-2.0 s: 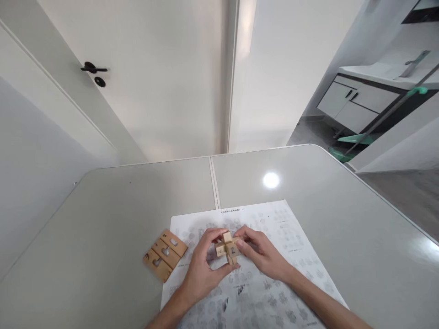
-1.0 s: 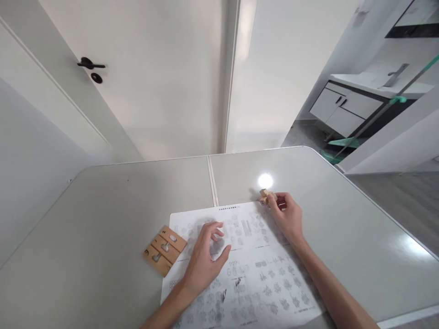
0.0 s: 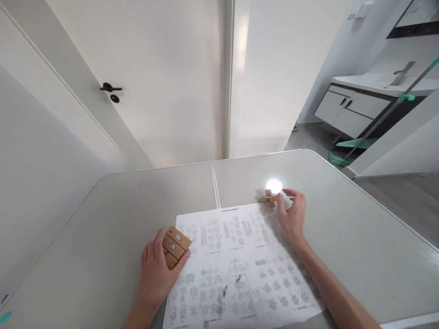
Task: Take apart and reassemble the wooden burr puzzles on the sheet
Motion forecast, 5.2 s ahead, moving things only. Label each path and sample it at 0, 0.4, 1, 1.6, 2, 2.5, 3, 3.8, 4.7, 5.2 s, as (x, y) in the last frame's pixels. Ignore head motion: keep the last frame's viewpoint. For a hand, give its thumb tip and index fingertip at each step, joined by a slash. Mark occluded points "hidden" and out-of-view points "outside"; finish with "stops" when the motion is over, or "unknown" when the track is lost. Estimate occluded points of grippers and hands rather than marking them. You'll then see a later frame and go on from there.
slotted wooden piece marked 2: (179, 238) (180, 237) (190, 237) (203, 230) (199, 230) (201, 231) (206, 238) (241, 218) (244, 214) (243, 213)
notched wooden piece marked 1: (174, 248) (173, 245) (184, 246) (202, 241) (193, 238) (195, 239) (200, 246) (227, 225) (230, 231) (230, 231)
notched wooden piece marked 3: (169, 259) (169, 257) (178, 256) (197, 251) (187, 248) (190, 248) (193, 255) (219, 232) (218, 226) (217, 236)
left hand: (184, 250)/(166, 229) (184, 247)/(169, 229) (191, 249)/(181, 228) (208, 243)/(202, 221) (200, 242)/(189, 220) (202, 241)/(193, 220) (205, 248)/(200, 224) (232, 241)/(228, 208) (220, 221)/(219, 218) (219, 231)/(209, 233)
right hand: (280, 195)/(283, 192) (247, 224)/(241, 222) (240, 229)/(236, 231) (241, 227)/(236, 228) (240, 229)/(235, 230) (239, 230)/(235, 232) (239, 230)/(236, 233) (241, 210)/(235, 210) (246, 203)/(244, 214) (245, 205)/(245, 215)

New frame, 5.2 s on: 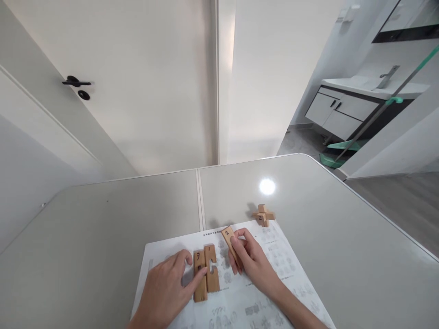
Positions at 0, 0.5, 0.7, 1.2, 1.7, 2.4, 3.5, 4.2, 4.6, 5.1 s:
slotted wooden piece marked 2: (232, 245) (230, 243) (234, 239) (237, 244) (228, 248) (225, 248) (211, 250) (217, 246) stops
notched wooden piece marked 3: (200, 275) (193, 259) (199, 262) (214, 262) (216, 266) (215, 269) (207, 263) (210, 262) stops
left hand: (201, 266)/(189, 271) (193, 264)/(191, 272) (197, 267)/(198, 283) (207, 276)/(215, 279) (210, 278)/(216, 282) (211, 277)/(220, 275) (204, 270)/(213, 271) (206, 270)/(204, 287) (205, 269)/(202, 287) (205, 272)/(202, 290)
right hand: (234, 236)/(234, 247) (233, 239)/(235, 249) (237, 237)/(236, 247) (240, 233)/(227, 236) (230, 248)/(214, 244) (230, 256)/(216, 237) (226, 270)/(212, 243) (230, 265)/(217, 240) stops

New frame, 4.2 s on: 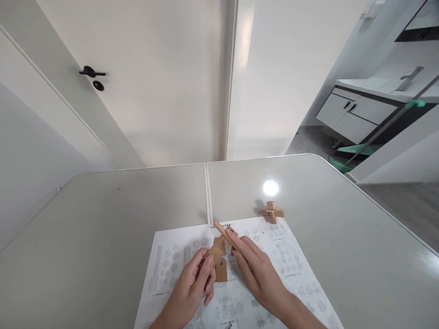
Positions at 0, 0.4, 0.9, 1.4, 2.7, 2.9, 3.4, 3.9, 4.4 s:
slotted wooden piece marked 2: (226, 236) (225, 235) (224, 237) (224, 236) (213, 255) (216, 258) (220, 256) (217, 259) (217, 259)
left hand: (214, 257)/(211, 274) (214, 256)/(209, 274) (213, 259)/(209, 277) (213, 259)/(208, 276) (213, 261)/(217, 269) (215, 263)/(220, 270) (219, 265)/(219, 278) (217, 263)/(220, 278) (216, 263)/(221, 274)
right hand: (238, 254)/(226, 230) (238, 256)/(226, 231) (241, 256)/(226, 232) (239, 256)/(225, 233) (229, 271)/(212, 250) (230, 269)/(221, 254) (235, 266)/(222, 255) (232, 268)/(217, 256) (233, 268)/(219, 259)

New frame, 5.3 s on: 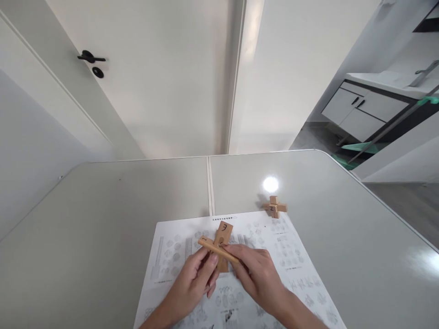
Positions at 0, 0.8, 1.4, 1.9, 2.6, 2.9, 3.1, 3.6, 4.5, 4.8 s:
slotted wooden piece marked 2: (219, 250) (204, 236) (204, 234) (209, 240) (219, 251) (222, 252) stops
notched wooden piece marked 1: (223, 264) (222, 254) (233, 241) (235, 242) (229, 260) (229, 263) (231, 262) (233, 262) (236, 264) (237, 265)
notched wooden piece marked 3: (222, 239) (205, 227) (204, 224) (209, 229) (224, 240) (228, 243) (229, 243) (230, 244) (232, 247) (232, 252)
left hand: (218, 254)/(222, 266) (205, 242)/(211, 254) (207, 242)/(211, 256) (212, 249)/(215, 262) (220, 261)/(222, 277) (220, 264)/(225, 275) (223, 266)/(224, 279) (224, 269)/(220, 284) (224, 271)/(216, 287) (224, 273)/(221, 287)
right hand: (234, 259)/(221, 252) (221, 272)/(221, 234) (227, 259)/(236, 223) (245, 252)/(234, 221) (231, 279)/(226, 230) (232, 280)/(226, 233) (235, 276)/(229, 232) (232, 275)/(230, 230) (236, 274)/(227, 237) (237, 270)/(227, 236)

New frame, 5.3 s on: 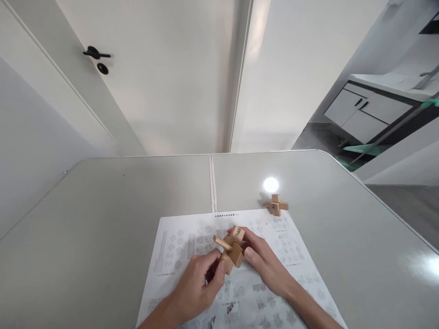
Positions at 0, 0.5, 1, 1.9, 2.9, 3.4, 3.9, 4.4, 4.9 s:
slotted wooden piece marked 2: (225, 245) (227, 262) (224, 261) (252, 211) stops
notched wooden piece marked 1: (236, 254) (229, 256) (224, 255) (253, 212) stops
notched wooden piece marked 3: (232, 249) (223, 263) (222, 260) (252, 210) stops
left hand: (227, 262)/(220, 279) (216, 259)/(198, 277) (215, 255)/(211, 268) (208, 237)/(211, 248) (211, 239)/(212, 253) (212, 240)/(210, 256) stops
right hand: (242, 246)/(230, 245) (236, 245)/(249, 265) (236, 256)/(247, 278) (258, 215)/(257, 229) (250, 221)/(251, 241) (249, 225)/(262, 247) (282, 209)/(286, 231) (285, 205)/(285, 199) (282, 203)/(286, 207)

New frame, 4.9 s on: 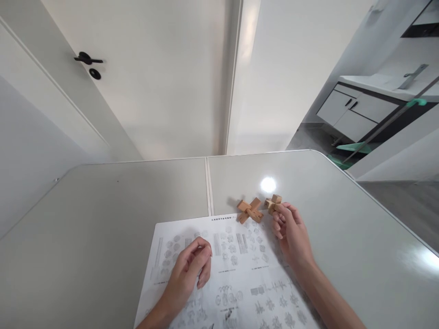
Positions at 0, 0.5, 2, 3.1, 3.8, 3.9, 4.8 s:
small pale wooden burr puzzle: (273, 204) (277, 202) (220, 260) (223, 260) (219, 257) (220, 252) (223, 238)
left hand: (209, 246)/(206, 263) (211, 247)/(208, 265) (227, 284)/(219, 244) (230, 283)/(224, 245) (224, 275)/(221, 242) (221, 271)/(219, 238) (206, 255)/(211, 237)
right hand: (278, 205)/(282, 208) (290, 206)/(287, 217) (227, 268)/(228, 265) (226, 265)/(234, 264) (229, 257)/(227, 255) (231, 252)/(227, 249) (232, 246)/(229, 244)

